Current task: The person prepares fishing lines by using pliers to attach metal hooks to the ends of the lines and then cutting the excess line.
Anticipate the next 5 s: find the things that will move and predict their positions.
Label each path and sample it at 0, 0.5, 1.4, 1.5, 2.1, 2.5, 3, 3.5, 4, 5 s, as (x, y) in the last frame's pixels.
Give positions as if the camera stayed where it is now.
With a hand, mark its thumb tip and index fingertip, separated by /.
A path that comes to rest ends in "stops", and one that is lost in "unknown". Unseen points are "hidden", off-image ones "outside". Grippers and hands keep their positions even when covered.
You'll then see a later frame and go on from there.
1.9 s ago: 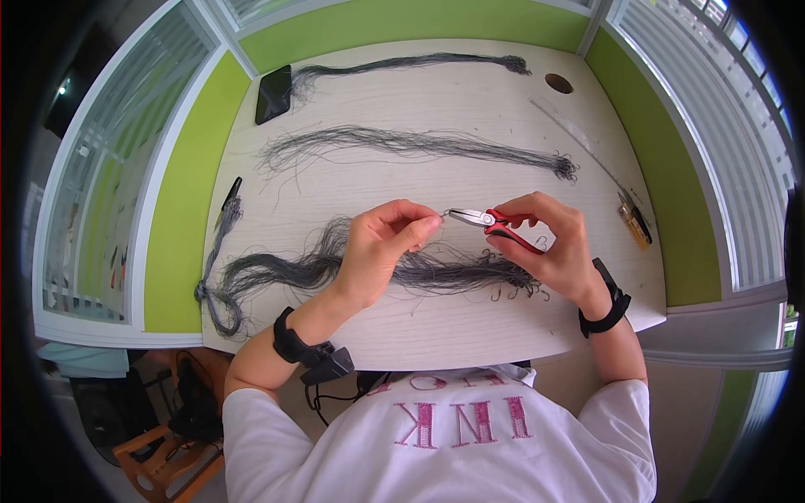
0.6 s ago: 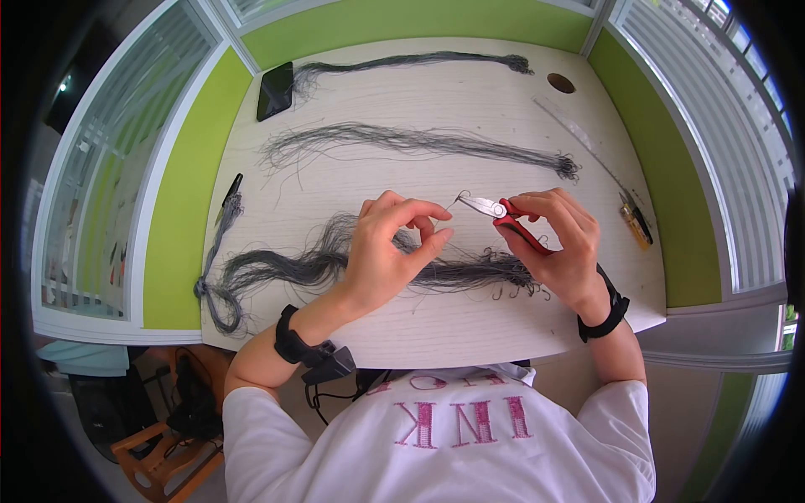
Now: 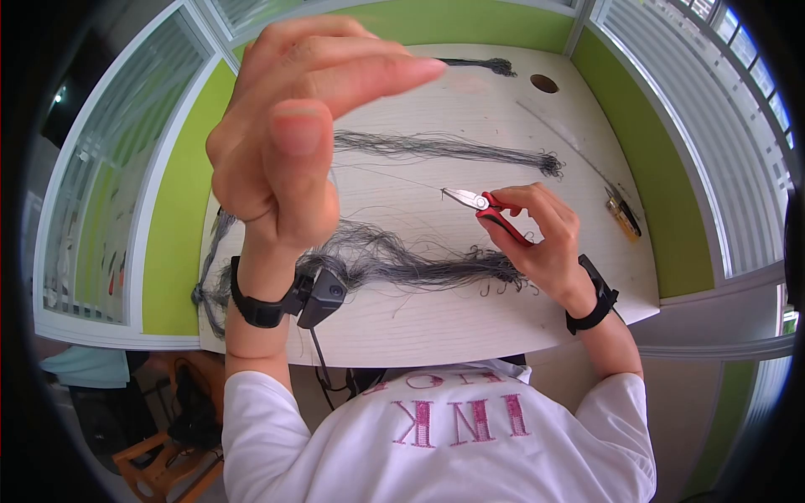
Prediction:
red-handled pliers: (485, 205) (490, 194) (478, 204) (479, 205) (509, 192) (578, 177) (574, 176) (570, 184) (528, 217) (512, 217)
metal hook with thin fishing line: (443, 192) (451, 179) (439, 190) (440, 190) (471, 174) (559, 166) (555, 162) hidden hidden hidden
metal hook with thin fishing line: hidden hidden hidden hidden (496, 217) (496, 217) (496, 217) (496, 217) (496, 216) (467, 205)
left hand: (309, 114)/(418, 86) (432, 223)/(420, 278) (432, 238)/(417, 289) (434, 239)/(418, 289) (412, 217)/(438, 245) (365, 217)/(358, 261) (311, 123)/(310, 138) (313, 132)/(308, 127) (404, 237)/(400, 233) (457, 216)/(462, 216)
right hand: (486, 218)/(496, 200) (495, 206)/(502, 189) (478, 216)/(486, 199) (477, 217)/(485, 200) (509, 208)/(518, 191) (572, 184)/(582, 176) (574, 183)/(580, 174) (568, 196)/(575, 183) (534, 228)/(539, 215) (516, 228)/(525, 213)

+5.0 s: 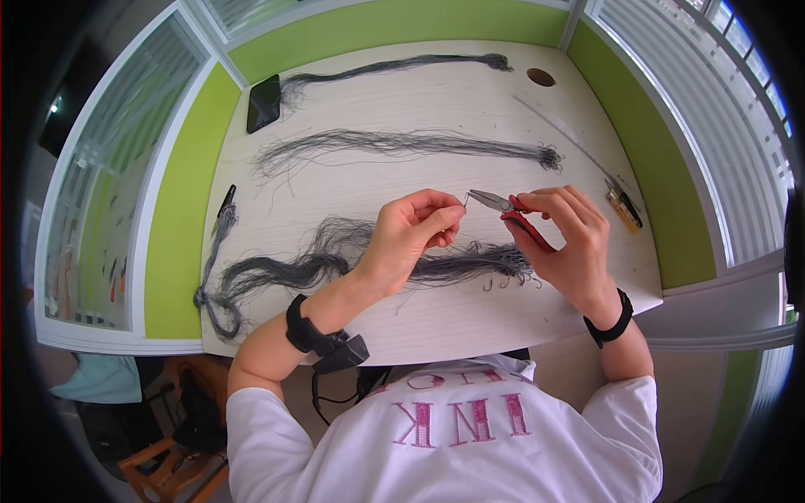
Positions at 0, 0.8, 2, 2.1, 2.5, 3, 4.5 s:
red-handled pliers: (512, 209) (504, 217) (502, 218) (502, 217) (501, 217) (523, 184) (562, 128)
metal hook with thin fishing line: (467, 199) (458, 203) (461, 203) (460, 203) (459, 202) (476, 162) hidden
right hand: (517, 220)/(525, 204) (514, 231)/(517, 212) (509, 231)/(513, 211) (509, 231)/(513, 211) (508, 229)/(513, 211) (521, 201)/(534, 181) (547, 145)/(558, 137)

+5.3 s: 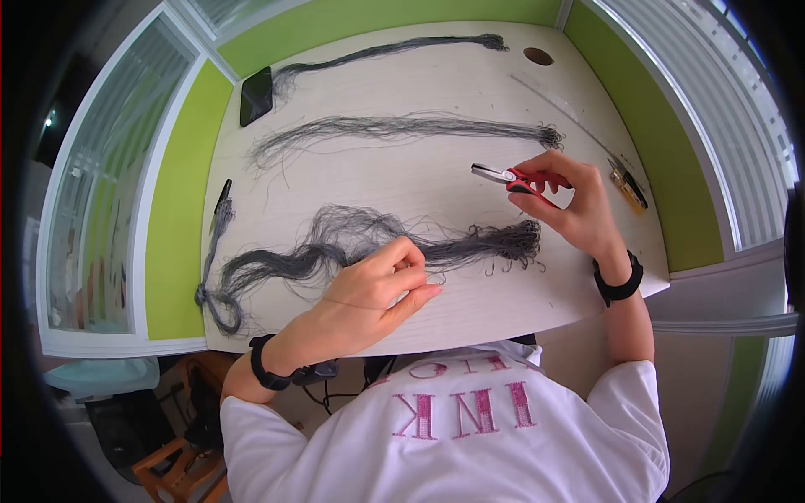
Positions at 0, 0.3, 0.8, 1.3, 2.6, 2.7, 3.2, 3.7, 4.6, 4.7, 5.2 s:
red-handled pliers: (513, 180) (496, 250) (491, 266) (490, 266) (459, 270) (459, 270) (467, 262) (526, 212) (536, 195) (511, 207) (454, 252)
metal hook with thin fishing line: (436, 278) (435, 281) (434, 283) (427, 272) (407, 255) (407, 255) (414, 246) (483, 185) (502, 163) (472, 176) (412, 240)
left hand: (429, 291)/(417, 290) (411, 258)/(419, 275) (417, 280)/(426, 267) (412, 273)/(421, 245) (397, 262)/(367, 249) (399, 264)/(367, 250) (402, 264)/(376, 248) (380, 268)/(382, 293) (431, 257)/(428, 268) (429, 244)/(423, 252) (414, 226)/(408, 238)
right hand: (517, 199)/(523, 179) (510, 266)/(507, 241) (505, 280)/(502, 256) (503, 286)/(499, 260) (467, 287)/(476, 264) (467, 289)/(474, 263) (469, 281)/(479, 258) (524, 231)/(536, 212) (535, 216)/(539, 192) (513, 238)/(508, 214) (475, 285)/(454, 262)

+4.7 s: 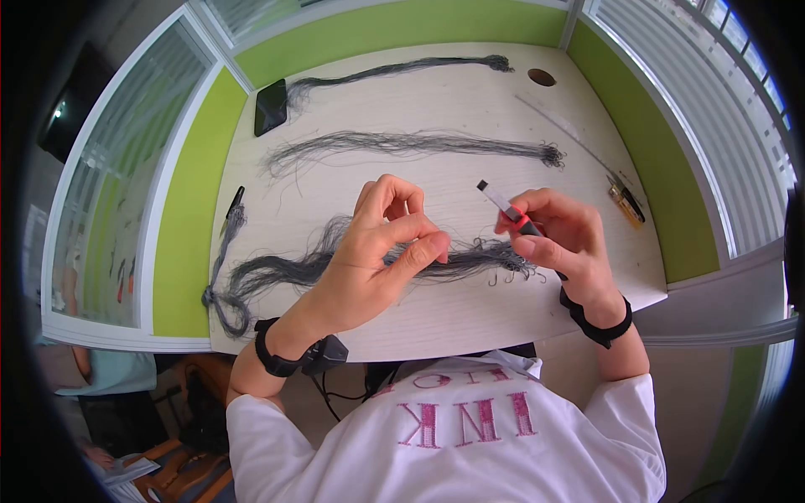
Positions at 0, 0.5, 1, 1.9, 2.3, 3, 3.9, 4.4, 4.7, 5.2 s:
red-handled pliers: (514, 216) (462, 258) (483, 272) (512, 233) (527, 219) (532, 239) (515, 280) (577, 169) (567, 153) (569, 166)
metal hook with thin fishing line: (479, 187) (424, 244) (463, 272) (470, 223) (491, 209) (499, 227) (478, 280) (547, 157) (549, 152) hidden
left hand: (440, 249)/(433, 258) (427, 231)/(420, 243) (316, 190)/(343, 237) (273, 271)/(266, 285) (250, 117)/(248, 144) (309, 81)/(307, 105) (279, 86)/(281, 110) (298, 100)/(294, 115) (312, 134)/(310, 140) (310, 149)/(304, 150)
right hand: (516, 244)/(511, 223) (481, 287)/(461, 267) (482, 290)/(476, 277) (521, 245)/(515, 245) (535, 229)/(534, 232) (543, 251)/(535, 251) (523, 295)/(515, 281) (578, 185)/(577, 174) (567, 162)/(566, 150) (571, 180)/(569, 164)

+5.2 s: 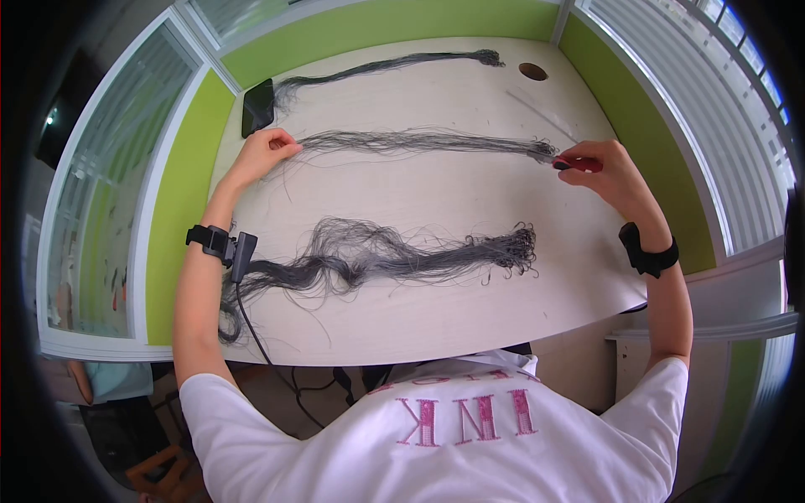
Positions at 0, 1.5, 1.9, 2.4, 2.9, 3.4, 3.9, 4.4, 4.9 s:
red-handled pliers: (562, 163) (511, 209) (497, 204) (480, 203) (478, 204) stops
metal hook with thin fishing line: hidden (466, 211) (448, 207) (431, 189) (432, 196) (432, 202) (429, 195) (436, 198) (436, 198)
left hand: (298, 150)/(291, 151) (452, 230)/(451, 216) (435, 214)/(438, 209) (420, 198)/(425, 197) (424, 207)/(424, 204) stops
right hand: (564, 178)/(562, 162) (525, 221)/(522, 200) (514, 220)/(510, 195) (493, 217)/(490, 191) (491, 219)/(486, 192) (487, 222)/(483, 195) (490, 224)/(485, 199) (491, 223)/(485, 196) (485, 225)/(485, 199)

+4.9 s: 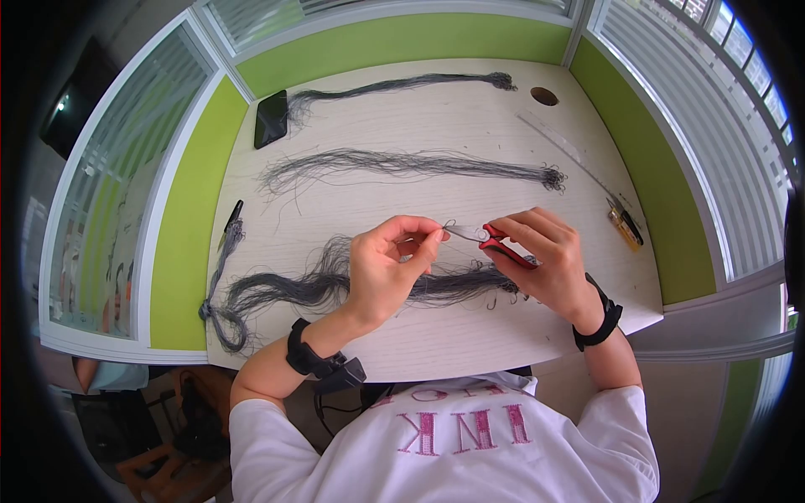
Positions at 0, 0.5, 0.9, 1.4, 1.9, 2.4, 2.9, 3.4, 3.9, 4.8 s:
red-handled pliers: (488, 236) (487, 238) (493, 235) (529, 187) (544, 194) (483, 222) (507, 206) (507, 228) (505, 225) (499, 221)
metal hook with thin fishing line: (449, 224) (447, 223) (452, 221) (484, 165) (504, 165) (448, 204) (471, 180) (465, 201) (467, 194) (466, 192)
left hand: (436, 236)/(438, 228) (437, 238)/(436, 232) (447, 243)/(442, 226) (420, 454)/(423, 455) (384, 176)/(416, 201) (323, 189)/(437, 196) (405, 213)/(456, 201) (312, 216)/(373, 188) (325, 218)/(382, 203) (340, 193)/(337, 251)
right hand: (494, 252)/(497, 227) (494, 254)/(495, 227) (498, 251)/(500, 224) (527, 212)/(535, 184) (536, 208)/(545, 184) (485, 240)/(490, 214) (501, 224)/(512, 202) (501, 246)/(511, 214) (500, 247)/(504, 222) (506, 238)/(495, 238)

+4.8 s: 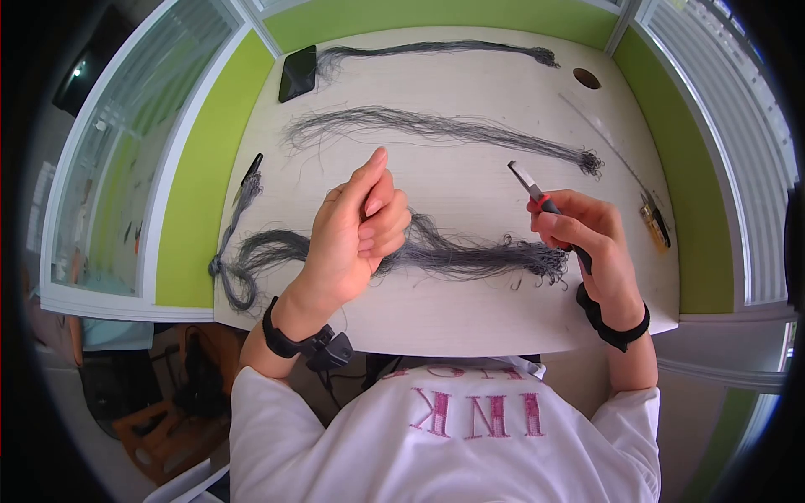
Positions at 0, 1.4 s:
red-handled pliers: (540, 199) (554, 160)
left hand: (371, 149)/(363, 212) (419, 169)/(485, 198)
right hand: (546, 218)/(532, 217) (573, 163)/(519, 152)

